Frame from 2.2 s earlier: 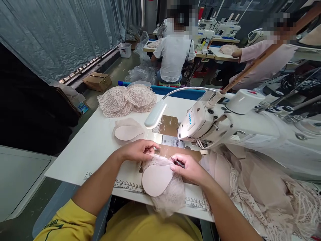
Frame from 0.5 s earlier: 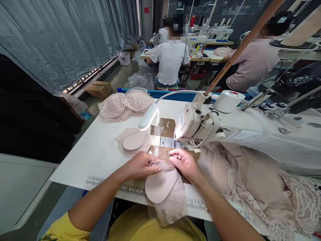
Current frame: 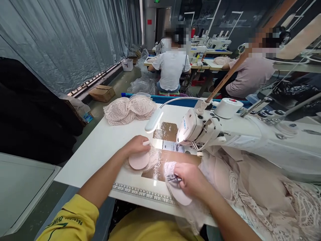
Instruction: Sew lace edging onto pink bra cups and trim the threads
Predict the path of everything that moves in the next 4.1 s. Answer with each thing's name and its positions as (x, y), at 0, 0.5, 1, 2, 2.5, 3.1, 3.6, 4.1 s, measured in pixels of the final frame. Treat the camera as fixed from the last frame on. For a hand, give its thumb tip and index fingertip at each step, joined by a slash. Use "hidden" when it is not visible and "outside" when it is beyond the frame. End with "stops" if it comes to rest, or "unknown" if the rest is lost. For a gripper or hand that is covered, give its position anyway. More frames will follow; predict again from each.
pink lace bra cup: (180, 189) (182, 191) (183, 191) (182, 192) (182, 196) stops
pink lace bra cup: (140, 158) (145, 168) (148, 170) (152, 173) (146, 171) (147, 170) (149, 171) (149, 175)
metal thread snips: (175, 179) (169, 159) (169, 154) (171, 161) (167, 159) stops
left hand: (152, 147)/(148, 147) (156, 152)/(155, 151) (162, 160)/(160, 162) (158, 165)/(158, 164) (155, 160)/(154, 159) (162, 158)/(162, 159) (164, 161)/(159, 163) (164, 162)/(159, 164)
right hand: (180, 180)/(179, 184) (161, 158)/(164, 163) (169, 155)/(165, 152) (164, 160)/(164, 158) (161, 160)/(162, 161) (166, 159)/(163, 156) (164, 159)/(163, 160) (165, 156)/(165, 159)

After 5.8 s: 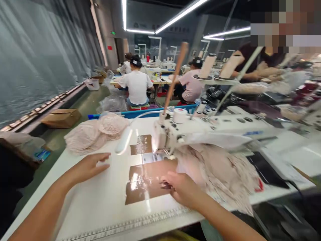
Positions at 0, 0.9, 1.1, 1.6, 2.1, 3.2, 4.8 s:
metal thread snips: (167, 185) (227, 171) (233, 174) (235, 178) (222, 183) (170, 191) (182, 192)
pink lace bra cup: hidden hidden hidden hidden hidden (129, 198) (148, 232)
pink lace bra cup: hidden (199, 169) (202, 169) (218, 181) (162, 228) (72, 221) (71, 201)
left hand: (109, 163)/(111, 154) (196, 164)/(191, 155) (197, 161)/(192, 152) (222, 176)/(215, 179) (153, 212)/(157, 209) (96, 189)/(100, 173) outside/(147, 224)
right hand: (171, 186)/(166, 187) (223, 170)/(223, 160) (228, 171)/(224, 164) (227, 176)/(218, 165) (222, 182)/(207, 170) (168, 196)/(165, 188) outside

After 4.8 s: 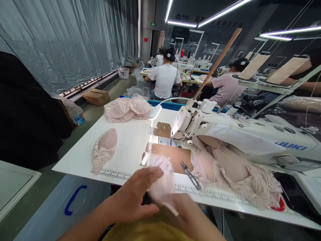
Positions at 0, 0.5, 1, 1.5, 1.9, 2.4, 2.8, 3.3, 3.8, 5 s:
pink lace bra cup: (160, 179) (157, 195) (165, 191) (164, 173) (166, 164) (163, 164) (161, 169) (161, 170) (167, 169) (163, 145)
left hand: (151, 205)/(161, 174) (148, 200)/(153, 210) (161, 189)/(163, 188) (158, 161)/(161, 173) (169, 176)/(171, 165) (152, 174)/(154, 154) (161, 173)/(160, 172) (161, 166)/(158, 169) (169, 165)/(166, 168) (172, 152)/(170, 157)
right hand: (167, 219)/(163, 219) (178, 183)/(177, 184) (168, 186)/(170, 179) (174, 170)/(177, 181) (169, 163)/(177, 175) (166, 171)/(167, 174) (164, 165)/(167, 171) (164, 164)/(165, 167) (169, 164)/(173, 170) (178, 155)/(172, 157)

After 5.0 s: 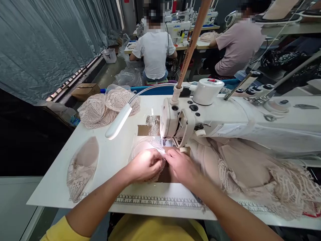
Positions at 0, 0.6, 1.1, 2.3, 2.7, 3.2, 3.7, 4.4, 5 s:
pink lace bra cup: (147, 155) (149, 147) (148, 144) (115, 166) (115, 166) (115, 166) (89, 161) stops
pink lace bra cup: (83, 167) (83, 167) (83, 167) (71, 180) (127, 197) (145, 205) (238, 196) (144, 220) (144, 214)
left hand: (162, 161)/(161, 167) (162, 149)/(164, 151) (161, 147)/(163, 147) (53, 167)/(63, 168) (112, 208)/(120, 203) (132, 177)/(140, 173) (113, 179)/(106, 155) outside/(147, 202) (131, 226)/(132, 218)
right hand: (172, 160)/(166, 161) (171, 153)/(164, 148) (173, 156)/(163, 151) (169, 157)/(166, 151) (130, 192)/(129, 162) (148, 192)/(142, 183) (203, 239)/(200, 227) (144, 219)/(141, 212) (160, 213)/(172, 203)

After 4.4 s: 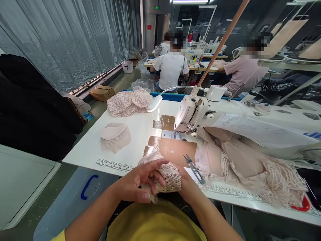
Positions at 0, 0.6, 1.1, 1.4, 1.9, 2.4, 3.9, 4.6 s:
pink lace bra cup: (161, 176) (161, 177) (156, 178) (157, 172) (157, 185) (159, 174) (156, 133) (162, 134)
left hand: (151, 196)/(167, 161) (151, 180)/(151, 177) (147, 160)/(151, 157) (139, 159)/(151, 165) (159, 189)/(158, 177) (161, 172)/(161, 169) (161, 134)/(160, 139) (175, 141)/(175, 143)
right hand: (163, 174)/(159, 172) (176, 169)/(184, 170) (174, 167)/(166, 178) (171, 168)/(175, 174) (161, 175)/(162, 179) (165, 163)/(168, 170) (188, 144)/(182, 145) (181, 147)/(173, 144)

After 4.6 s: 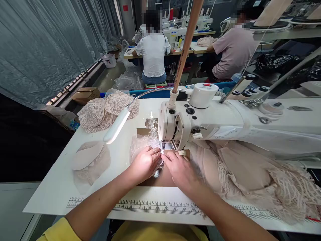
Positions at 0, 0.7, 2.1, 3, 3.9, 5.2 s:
pink lace bra cup: (144, 153) (147, 146) (151, 181) (155, 181) (150, 167) (144, 163)
left hand: (161, 157)/(163, 158) (160, 152)/(163, 150) (154, 156)/(142, 153) (159, 163)/(164, 155) (152, 159)/(162, 156) (156, 169)/(155, 174)
right hand: (170, 161)/(162, 156) (174, 160)/(162, 151) (169, 166)/(162, 167) (174, 161)/(165, 157) (176, 160)/(167, 159) (177, 179)/(169, 176)

